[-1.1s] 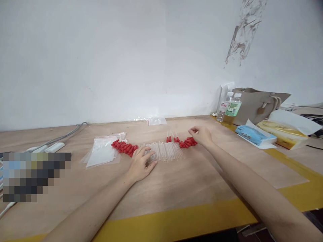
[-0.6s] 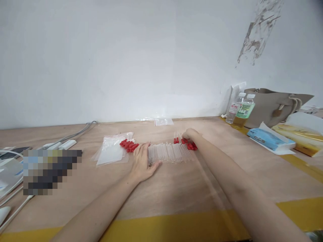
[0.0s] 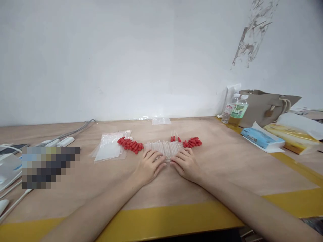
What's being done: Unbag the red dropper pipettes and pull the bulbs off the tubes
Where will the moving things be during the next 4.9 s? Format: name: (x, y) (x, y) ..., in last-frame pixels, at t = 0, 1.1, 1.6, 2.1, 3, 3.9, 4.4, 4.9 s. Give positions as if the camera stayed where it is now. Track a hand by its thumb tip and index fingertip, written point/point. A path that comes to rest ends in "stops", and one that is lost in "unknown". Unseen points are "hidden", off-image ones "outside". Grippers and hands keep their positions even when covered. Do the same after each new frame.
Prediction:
red rubber dropper bulb: (172, 161) (186, 143) (200, 126) (195, 136) hidden (192, 133) stops
clear dropper tube: (166, 161) (156, 151) (162, 145) (165, 147) hidden hidden hidden hidden
red rubber dropper bulb: (179, 140) (179, 140) (179, 140) (179, 140) (179, 139) (171, 161) (186, 147) (197, 135)
clear dropper tube: (177, 134) (177, 134) (177, 134) (177, 134) (178, 134) (166, 161) (154, 157) (144, 146)
left hand: (163, 163)/(167, 157) (151, 153)/(152, 155) (161, 143)/(161, 144) (172, 154)/(167, 149) (157, 156)/(157, 155) (163, 162)/(165, 159) (151, 159)/(152, 161) (142, 147)/(143, 146)
right hand: (172, 163)/(171, 162) (190, 148)/(187, 145) (201, 129)/(200, 127) (194, 136)/(196, 137) (179, 141)/(181, 141) (172, 163)/(170, 162) (182, 158)/(180, 160) (197, 138)/(194, 133)

